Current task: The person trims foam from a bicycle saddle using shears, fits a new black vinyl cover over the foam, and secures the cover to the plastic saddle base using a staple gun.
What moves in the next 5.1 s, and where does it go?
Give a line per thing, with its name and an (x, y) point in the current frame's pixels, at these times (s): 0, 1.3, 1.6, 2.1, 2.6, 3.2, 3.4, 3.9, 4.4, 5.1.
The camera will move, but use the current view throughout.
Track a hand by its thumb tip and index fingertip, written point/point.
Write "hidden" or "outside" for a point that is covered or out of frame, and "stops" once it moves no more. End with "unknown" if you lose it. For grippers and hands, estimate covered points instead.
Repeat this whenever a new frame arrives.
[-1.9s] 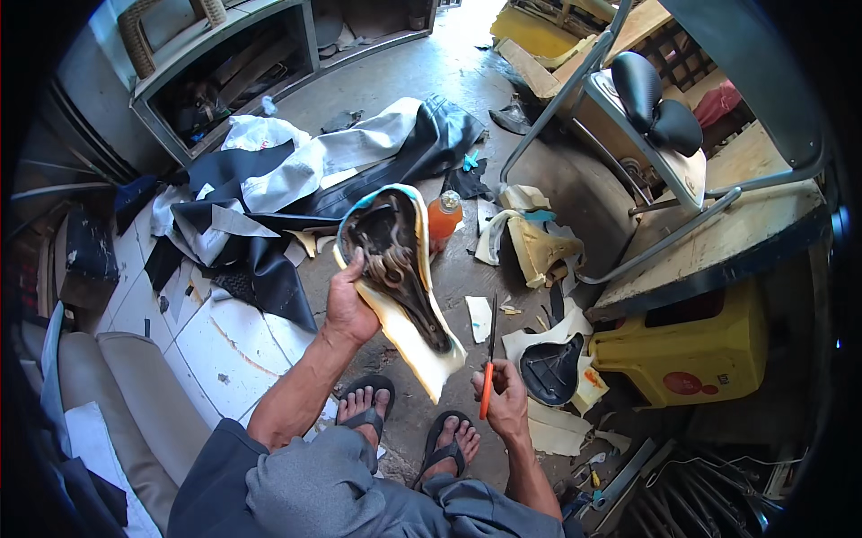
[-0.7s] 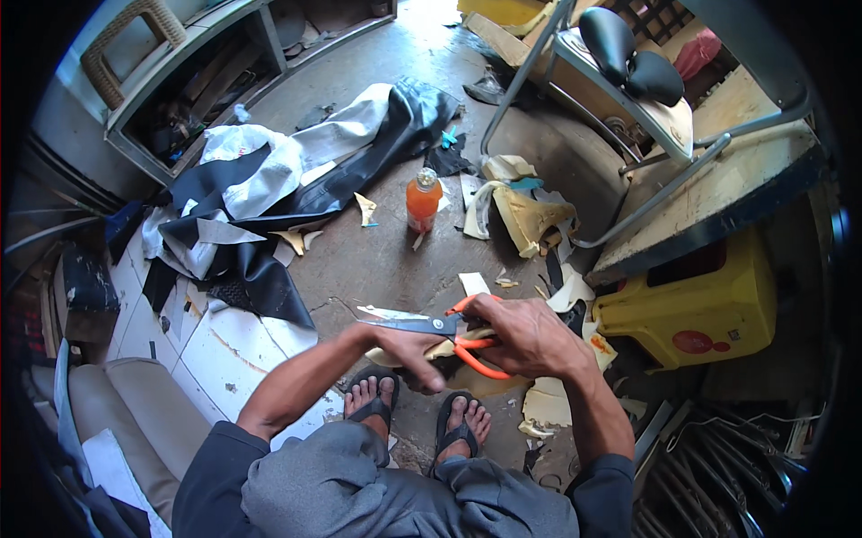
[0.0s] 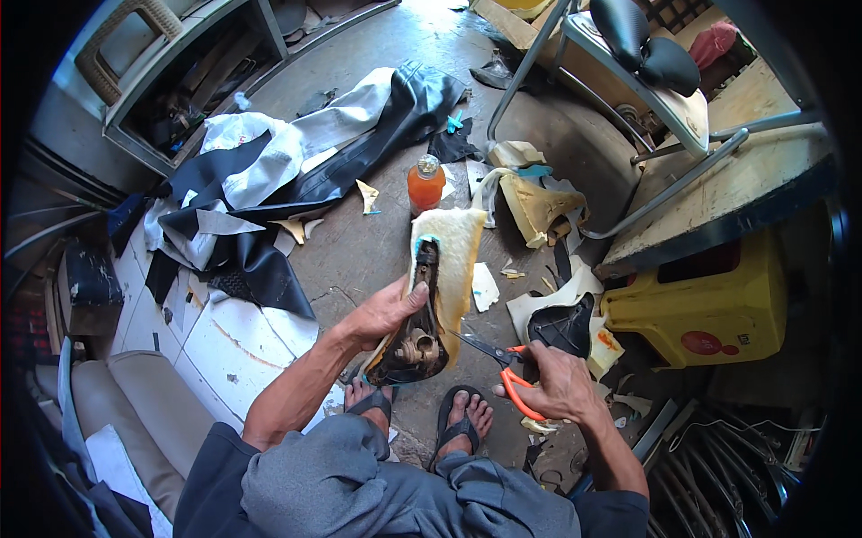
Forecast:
foam-covered bicycle saddle: (426, 307) (407, 304) (406, 303) (408, 314) (414, 318) (421, 321) (419, 320) (430, 297) (401, 341) (386, 358)
orange-handled shears: (505, 362) (508, 361) (484, 367) (490, 361) (497, 366) (486, 360) (486, 362) (547, 380) (542, 347) (531, 353)
left hand: (425, 284)/(441, 287) (385, 258)/(413, 268) (365, 252)/(396, 254) (371, 257)/(402, 264) (394, 265)/(422, 270) (409, 273)/(438, 286) (410, 275)/(438, 290) (427, 298)/(429, 284) (413, 346)/(433, 330) (430, 361)/(449, 358)
right hand: (501, 390)/(532, 360) (497, 389)/(520, 362) (469, 388)/(495, 365) (482, 385)/(503, 356) (494, 389)/(512, 365) (482, 385)/(505, 365) (482, 386)/(504, 371) (539, 394)/(558, 373) (564, 359)/(570, 321) (543, 366)/(541, 344)

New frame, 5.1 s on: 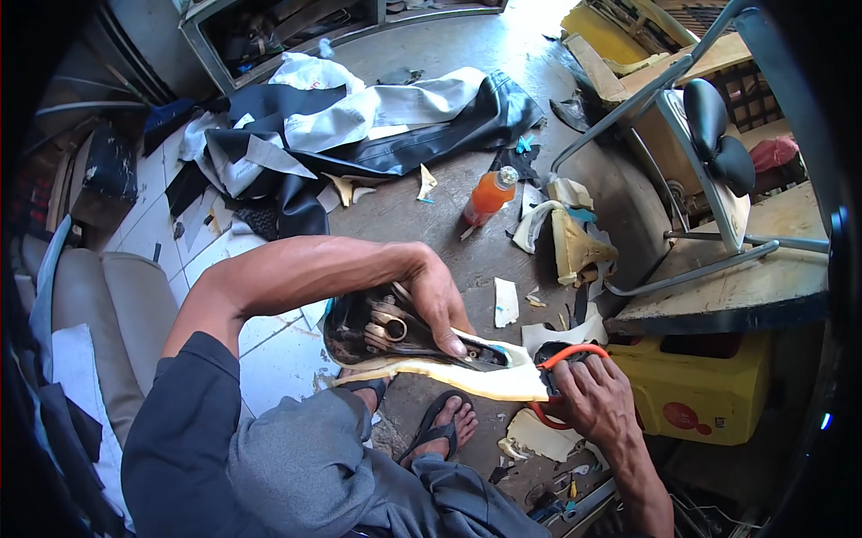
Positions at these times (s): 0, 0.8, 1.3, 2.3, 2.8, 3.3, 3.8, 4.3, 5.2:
foam-covered bicycle saddle: (411, 343) (403, 345) (396, 346) (434, 298) (440, 305) (436, 315) (440, 330) (406, 309) (434, 344)
orange-handled shears: (550, 377) (529, 380) (513, 382) (506, 380) (501, 353) (501, 352) (477, 375) (497, 358) (469, 346)
long foam strip: hidden hidden (445, 359) (488, 298) (505, 273) (525, 263) (499, 301) (402, 210) (402, 210)
left hand: (461, 358)/(467, 361) (484, 364)/(469, 375) (477, 365)/(466, 381) (445, 253)/(457, 257) (461, 271)/(458, 243) (455, 283)/(456, 260) (469, 316)/(476, 288) (444, 270)/(438, 242) (472, 305)/(468, 272)
right hand: (556, 391)/(561, 370) (532, 397)/(532, 372) (515, 395)/(515, 369) (492, 399)/(520, 404) (488, 369)/(511, 374) (482, 359)/(507, 342) (470, 389)/(464, 381) (476, 382)/(489, 371) (447, 364)/(478, 352)

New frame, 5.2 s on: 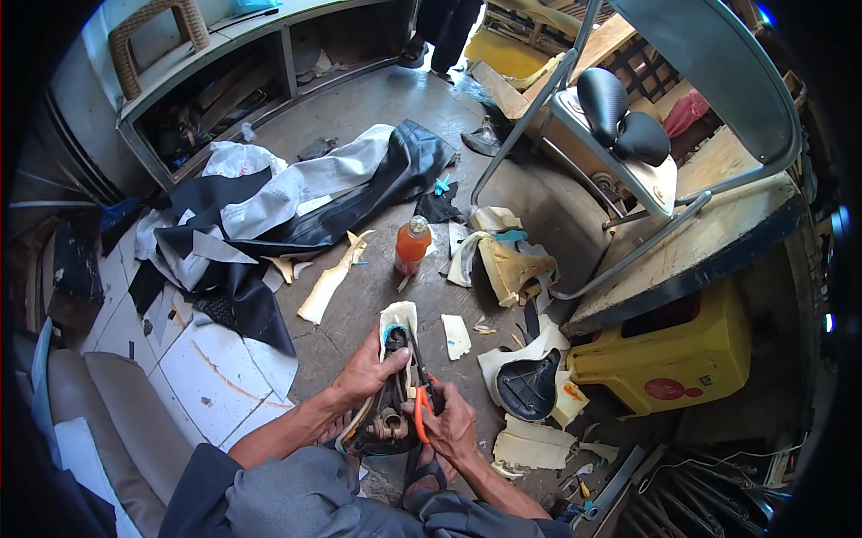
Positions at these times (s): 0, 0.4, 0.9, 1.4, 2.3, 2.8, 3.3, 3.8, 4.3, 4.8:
foam-covered bicycle saddle: (387, 393) (370, 405) (358, 411) (355, 413) (352, 404) (377, 386) (387, 389) (388, 389) (389, 390) (396, 378)
orange-handled shears: (422, 387) (435, 382) (461, 382) (477, 389) (475, 382) (436, 384) (436, 384) (432, 386) (444, 379) (433, 373)
small curved foam scrap: hidden hidden hidden (426, 373) (417, 364) (397, 302) (325, 356) stops
left hand: (410, 351)/(402, 321) (411, 362)/(415, 335) (417, 380)/(427, 360) (412, 405)/(420, 402) (407, 411)/(422, 399) (414, 353)/(414, 335) (420, 354)/(417, 337) (414, 346)/(414, 336) (412, 346)/(410, 335) (417, 348)/(405, 330)
right hand: (404, 408)/(433, 391) (424, 411)/(452, 384) (461, 417)/(481, 381) (489, 408)/(498, 378) (494, 399)/(499, 376) (418, 404)/(443, 375) (422, 401)/(450, 393) (414, 407)/(442, 385) (425, 397)/(450, 391) (404, 393)/(433, 364)

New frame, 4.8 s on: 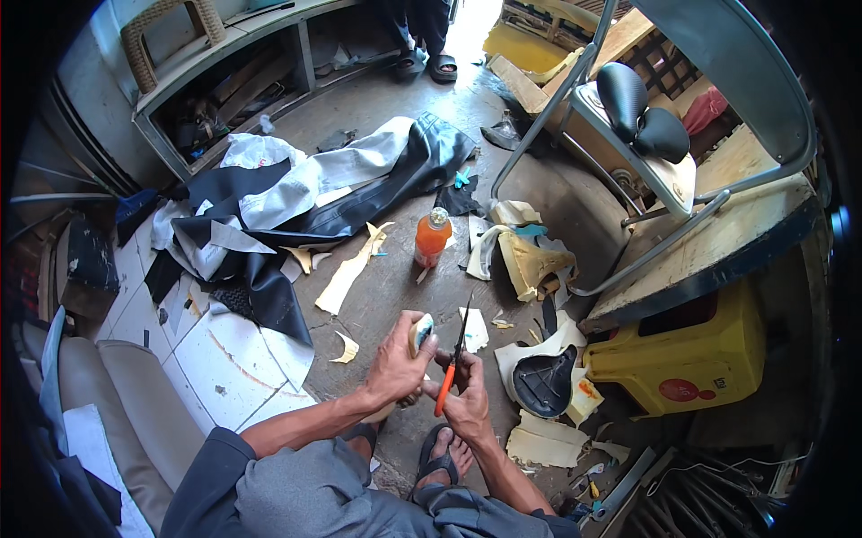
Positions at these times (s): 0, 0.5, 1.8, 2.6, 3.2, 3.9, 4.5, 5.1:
foam-covered bicycle saddle: (415, 370) (403, 392) (414, 384) (410, 409) (419, 394) (413, 405) stops
orange-handled shears: (453, 364) (437, 378) (489, 404) stops
left hand: (437, 340)/(425, 321) (425, 311)/(424, 332) (376, 282)/(402, 304) (395, 308)/(406, 332) (383, 304)/(403, 327) (405, 318)/(428, 333) (428, 351)/(428, 349) (430, 352)/(430, 352)
right hand: (422, 385)/(452, 356) (412, 406)/(434, 374) (447, 391)/(435, 393) (410, 388)/(424, 380) (415, 399)/(441, 360) (402, 408)/(420, 388) (418, 405)/(433, 387) (441, 353)/(436, 351)

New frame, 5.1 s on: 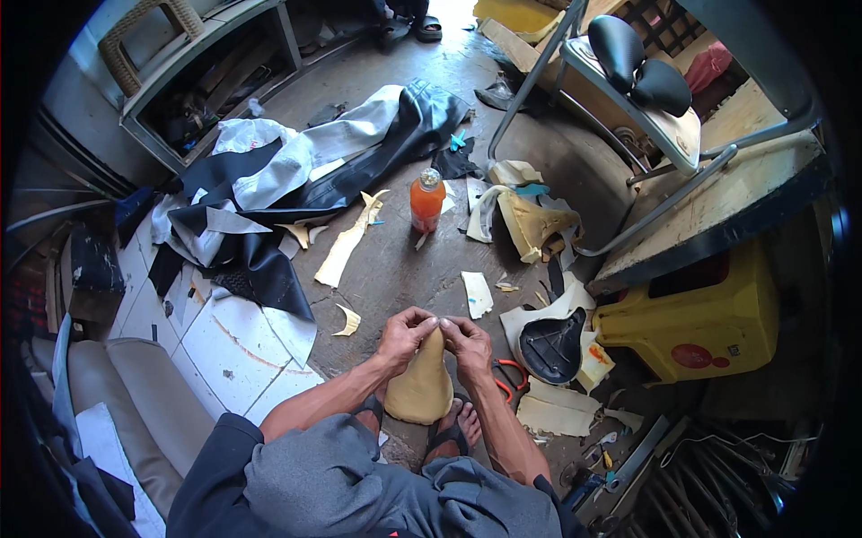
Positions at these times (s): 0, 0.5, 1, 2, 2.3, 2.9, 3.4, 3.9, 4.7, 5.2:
foam-covered bicycle saddle: (422, 379) (422, 385) (422, 387) (422, 381) (411, 348) (394, 344) (395, 342) (398, 343) (382, 358) (389, 361)
orange-handled shears: (502, 375) (502, 375) (502, 375) (489, 367) (489, 360) (489, 368) (489, 368) (489, 368) (492, 367) (486, 359)
left hand: (434, 321)/(434, 321) (434, 325)/(435, 327) (438, 329)/(440, 321) (409, 320)/(427, 338) (370, 275)/(404, 300) (374, 280)/(385, 311) (353, 272)/(399, 273) (358, 277)/(396, 270) (394, 287)/(394, 295) (389, 280)/(402, 291)
right hand: (444, 322)/(440, 320) (446, 325)/(438, 327) (457, 329)/(446, 329) (491, 379)/(503, 363) (481, 366)/(491, 353) (418, 369)/(421, 334) (418, 372)/(425, 335) (417, 377)/(429, 339) (487, 393)/(505, 366) (479, 382)/(498, 366)

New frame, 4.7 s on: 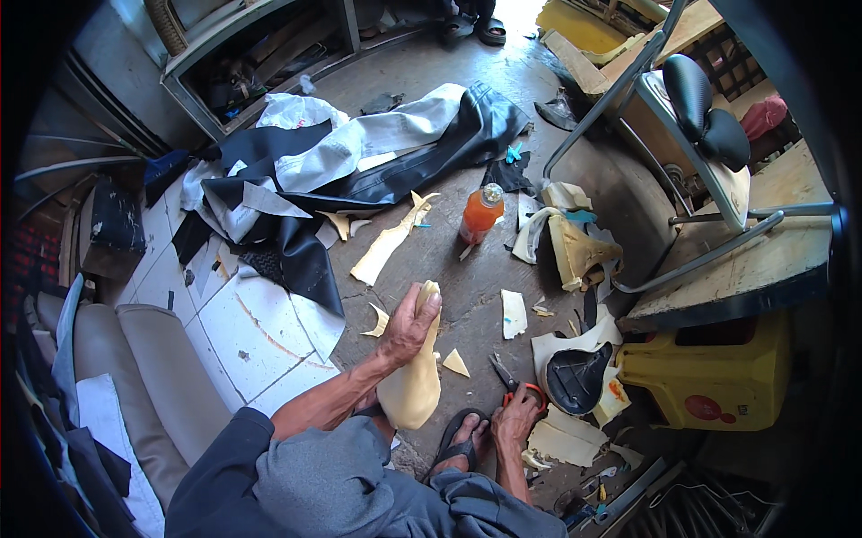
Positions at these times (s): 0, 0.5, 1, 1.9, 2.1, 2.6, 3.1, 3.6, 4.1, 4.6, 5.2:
foam-covered bicycle saddle: (412, 367) (420, 372) (432, 381) (416, 372) (413, 372) (407, 369) (392, 354) (379, 346) (375, 345) (435, 373) (423, 388)
orange-handled shears: (513, 386) (510, 378) (463, 363) (473, 367) (477, 369) (479, 370) (488, 373) (494, 378) (508, 371) (515, 374) (515, 374)
left hand: (437, 298)/(434, 304) (434, 290)/(443, 303) (448, 301)/(461, 307) (458, 317)/(444, 314) (457, 318)/(443, 315) (456, 320)/(444, 316) (460, 333)/(445, 319) (463, 358)/(443, 323) (458, 351)/(434, 317) (416, 288)/(422, 301) (416, 288)/(411, 305)
right hand: (502, 410)/(524, 386) (498, 399)/(518, 386) (437, 379)/(469, 353) (455, 387)/(479, 365) (455, 387)/(481, 366) (458, 390)/(483, 366) (474, 395)/(495, 375) (486, 404)/(508, 380) (502, 399)/(525, 380) (446, 389)/(461, 354) (433, 399)/(440, 373)

